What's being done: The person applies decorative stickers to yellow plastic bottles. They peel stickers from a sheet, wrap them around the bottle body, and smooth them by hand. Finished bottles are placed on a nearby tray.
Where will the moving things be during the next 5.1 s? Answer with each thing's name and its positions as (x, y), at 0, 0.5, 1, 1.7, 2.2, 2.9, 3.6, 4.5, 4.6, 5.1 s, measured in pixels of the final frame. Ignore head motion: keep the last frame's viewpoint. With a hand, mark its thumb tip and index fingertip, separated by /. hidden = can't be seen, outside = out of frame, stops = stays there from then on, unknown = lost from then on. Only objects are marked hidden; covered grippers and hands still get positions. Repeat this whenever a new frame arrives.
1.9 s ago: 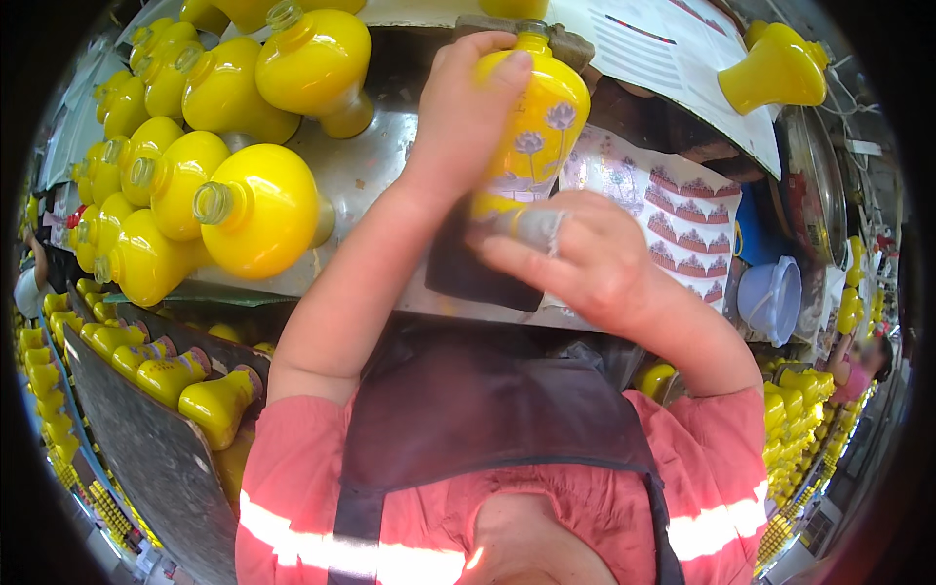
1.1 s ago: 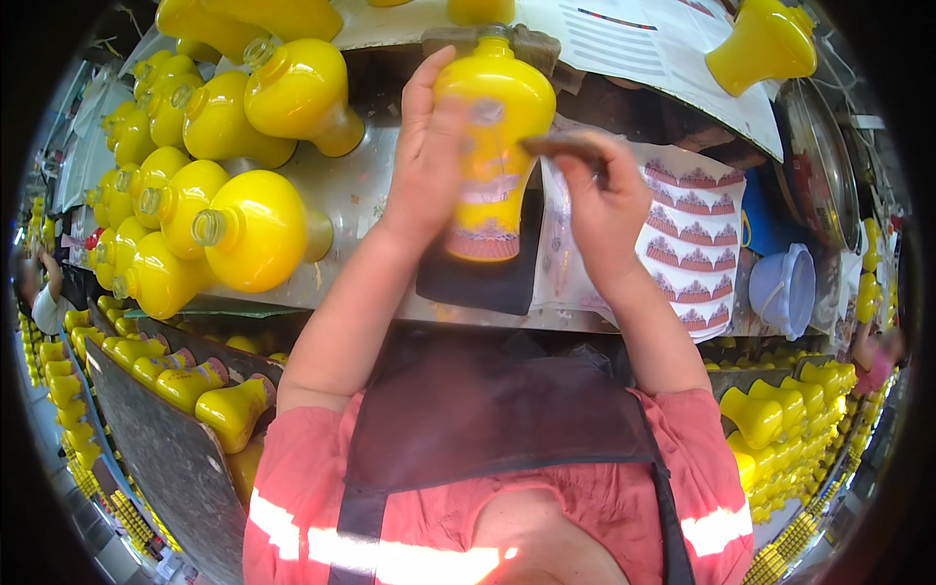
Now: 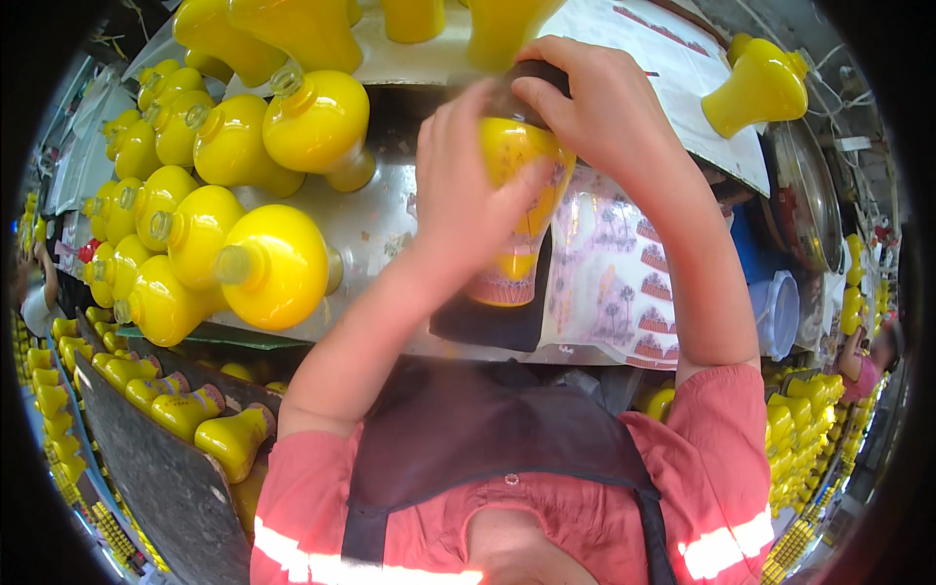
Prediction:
dark brown flat scraper: (529, 88) (500, 275) (579, 204) (547, 85) (565, 268) (643, 164) (641, 150) (667, 174) (662, 177) (595, 188)
thin dark red strip sticker: (624, 67) (624, 67) (624, 67) (624, 67) (624, 67) (624, 67) (591, 66) (555, 97) (555, 94) (527, 107)
left hand: (544, 164)/(484, 87) (453, 109)/(472, 102) (496, 155)/(455, 101) (526, 237)/(490, 133) (508, 287)/(468, 186) (520, 207)/(439, 134) (508, 215)/(471, 132) (539, 87)/(542, 70) (530, 79)/(532, 78) (499, 94)/(479, 104)
right hand: (528, 81)/(527, 58) (529, 269)/(511, 256) (566, 212)/(588, 187) (557, 89)/(562, 62) (582, 216)/(558, 162) (652, 102)/(649, 82) (636, 93)/(623, 79) (595, 98)/(598, 104) (580, 95)/(583, 103) (552, 111)/(557, 127)

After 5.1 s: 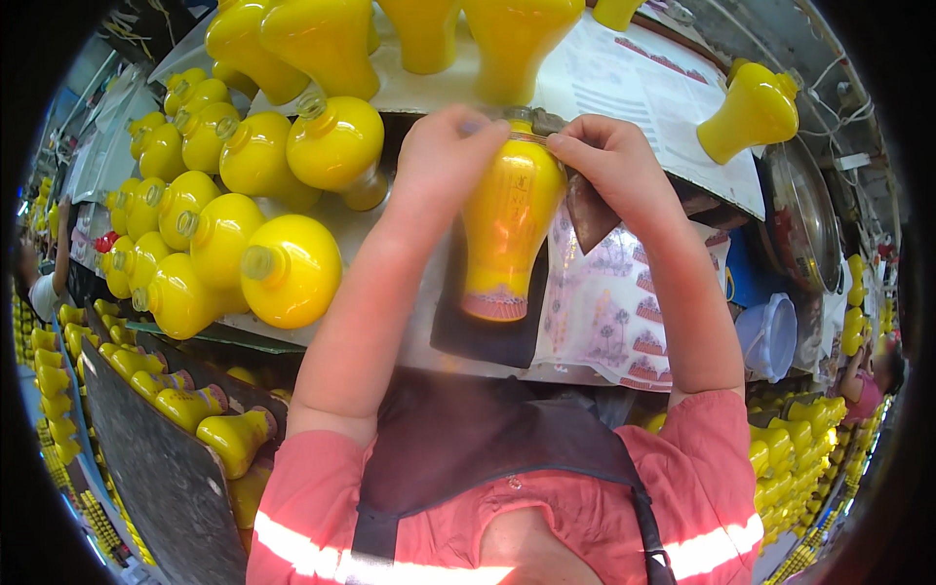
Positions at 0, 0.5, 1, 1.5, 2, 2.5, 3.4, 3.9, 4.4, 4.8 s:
yellow bottle with flower decals: (509, 214) (523, 247) (523, 263) (523, 266) (523, 275) (520, 280) (517, 276) (515, 281) (518, 279) (521, 287)
dark brown flat scraper: (589, 214) (605, 282) (607, 308) (608, 307) (634, 306) (619, 325) (612, 319) (617, 330) stops
thin dark red strip sticker: (528, 137) (557, 195) (562, 227) (557, 236) (558, 249) (547, 261) (534, 251) (517, 260) (511, 261) (514, 274)
left hand: (502, 125)/(485, 133) (522, 175)/(516, 174) (515, 194)/(507, 186) (518, 201)/(508, 192) (517, 219)/(507, 209) (514, 221)/(513, 211) (518, 218)/(513, 206) (504, 202)/(512, 196) (475, 204)/(487, 192) (497, 249)/(505, 211)
right hand: (551, 142)/(556, 156) (577, 188)/(587, 201) (580, 214)/(585, 226) (579, 209)/(582, 222) (601, 197)/(570, 159) (568, 239)/(558, 207) (560, 234)/(559, 209) (559, 244)/(553, 204) (561, 248)/(558, 199) (562, 244)/(556, 195)

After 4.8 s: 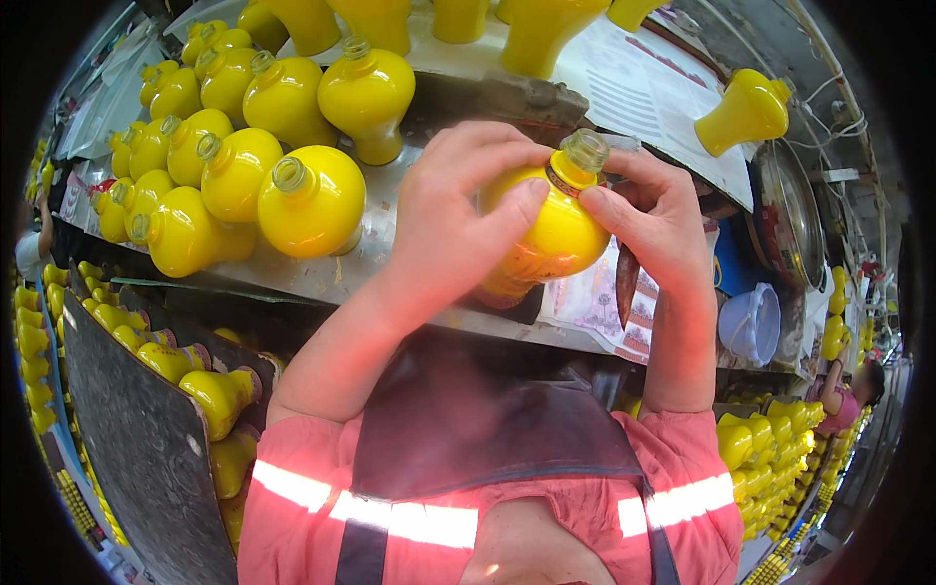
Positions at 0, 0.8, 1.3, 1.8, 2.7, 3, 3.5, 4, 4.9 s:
yellow bottle with flower decals: (544, 228) (545, 229) (548, 221) (550, 226) (534, 206) (521, 199) stops
dark brown flat scraper: (626, 281) (615, 285) (599, 287) (603, 277) (610, 245) (592, 236) (601, 240) (600, 233) (585, 219)
thin dark red strip sticker: (563, 184) (577, 185) (574, 187) (563, 178) (542, 163) (526, 150) (540, 151) (546, 140) (533, 134)
left hand: (526, 188)/(534, 157) (595, 166)/(576, 121) (566, 183)/(570, 131) (576, 185)/(572, 144) (532, 127)/(543, 103) (512, 145)/(529, 94) (528, 149)/(524, 88) (538, 140)/(537, 84) (528, 134)/(538, 80)
right hand: (584, 190)/(577, 153) (584, 183)/(584, 176) (598, 188)/(598, 183) (591, 177)/(589, 168) (575, 159)/(569, 143) (551, 146)/(560, 133) (563, 144)/(559, 147) (566, 138)/(561, 136) (554, 117)/(557, 114)

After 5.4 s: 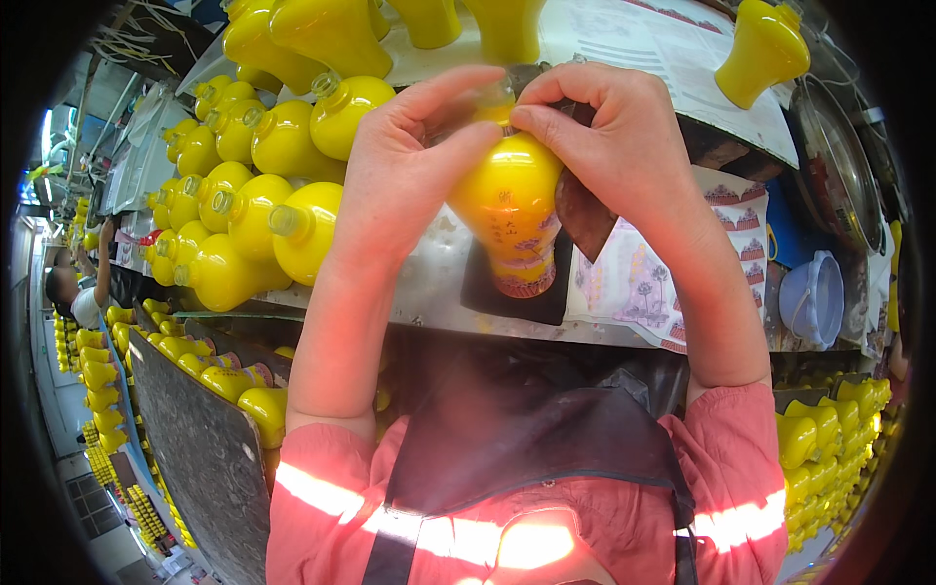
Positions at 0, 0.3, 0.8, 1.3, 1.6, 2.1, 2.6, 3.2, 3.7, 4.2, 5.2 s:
yellow bottle with flower decals: (510, 195) (511, 194) (518, 193) (510, 198) (508, 209) (511, 223) (513, 238) (517, 248) (510, 247) (506, 236) (518, 230)
dark brown flat scraper: (584, 215) (584, 217) (601, 222) (596, 260) (575, 286) (577, 310) (585, 329) (590, 342) (597, 326) (603, 268) (613, 297)
thin dark red strip sticker: (507, 130) (510, 132) (531, 119) (498, 138) hidden hidden hidden hidden (515, 196) (514, 191) (512, 182)
left hand: (499, 131)/(497, 71) (500, 132)/(498, 78) (513, 118)/(496, 86) (478, 97)/(491, 83) (511, 104)/(505, 97) (516, 110)/(495, 94) (532, 142)/(508, 125) (525, 163)/(509, 142) (509, 165)/(495, 138) (491, 181)/(494, 114) (500, 145)/(496, 126)
right hand: (524, 107)/(534, 104) (527, 110)/(534, 108) (545, 107)/(534, 107) (556, 140)/(542, 116) (550, 170)/(521, 151) (547, 191)/(521, 169) (556, 209)/(529, 185) (570, 222)/(547, 198) (568, 218)/(555, 191) (521, 177)/(520, 149) (584, 150)/(572, 113)

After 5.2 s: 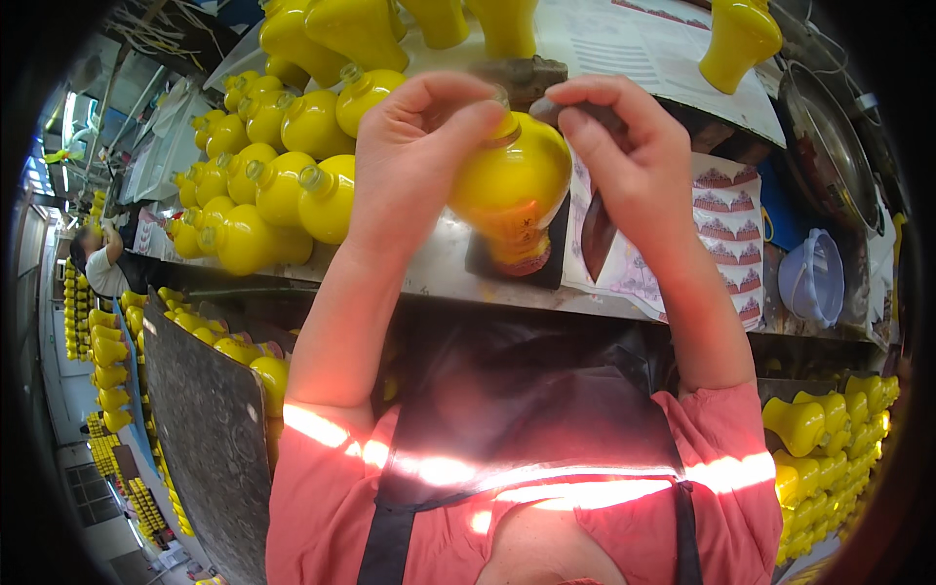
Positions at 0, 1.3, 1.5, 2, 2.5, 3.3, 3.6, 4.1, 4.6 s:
yellow bottle with flower decals: (510, 178) (496, 175) (505, 172) (499, 172) (513, 176) (515, 164) (510, 164) (521, 181) (522, 209)
dark brown flat scraper: (597, 234) (559, 237) (580, 224) (574, 230) (611, 181) (605, 189) (588, 207) (627, 180) (599, 256)
thin dark red strip sticker: (505, 139) (495, 129) (494, 127) (482, 126) (515, 135) (505, 104) (497, 105) (529, 137) hidden
left hand: (493, 108)/(491, 96) (473, 90)/(478, 83) (487, 99)/(483, 89) (473, 84)/(481, 82) (497, 100)/(504, 97) (502, 72)/(508, 69) (503, 72)/(509, 72) (519, 107)/(518, 97) (530, 120)/(508, 113)
right hand: (560, 109)/(550, 82) (516, 135)/(489, 111) (539, 120)/(518, 98) (538, 132)/(519, 118) (547, 88)/(526, 84) (555, 88)/(539, 85) (540, 99)/(523, 87) (543, 74)/(524, 79) (566, 149)/(552, 126)

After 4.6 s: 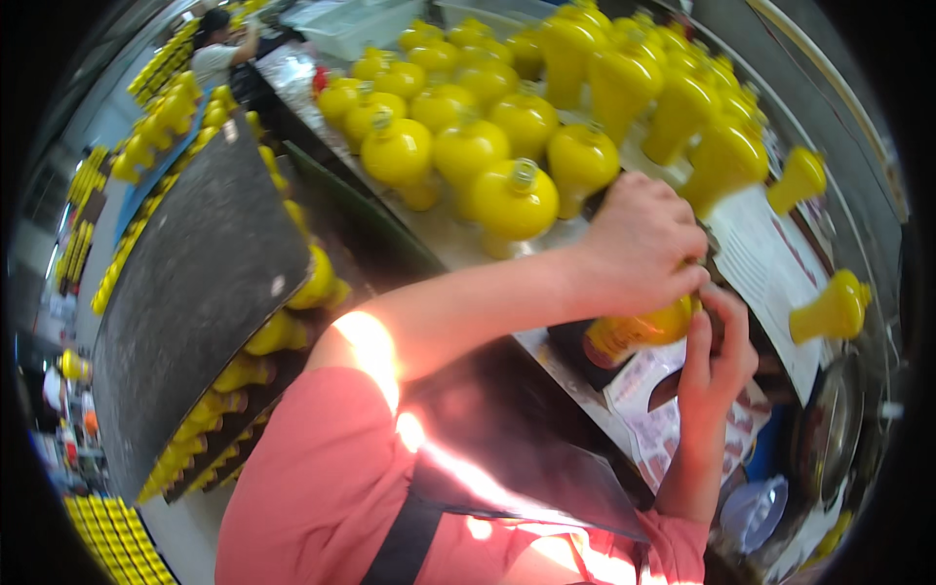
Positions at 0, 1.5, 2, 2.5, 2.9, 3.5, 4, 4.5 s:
yellow bottle with flower decals: (643, 322) (206, 117) hidden hidden hidden hidden hidden hidden
dark brown flat scraper: (665, 389) (752, 329) (727, 333) (851, 339) (842, 339) (784, 357) (787, 322) (788, 323)
plain yellow bottle: (831, 310) (831, 310) (831, 310) (831, 310) (828, 309) (687, 294) (616, 284) (617, 287)
left hand: (695, 274)/(685, 257) (181, 88)/(176, 95) unknown
right hand: (699, 308)/(702, 288) (757, 255)/(752, 250) (767, 271)/(737, 271) (880, 278)/(881, 302) (857, 282)/(866, 290) (799, 280)/(790, 264) (797, 289)/(806, 284) (789, 283)/(794, 279)

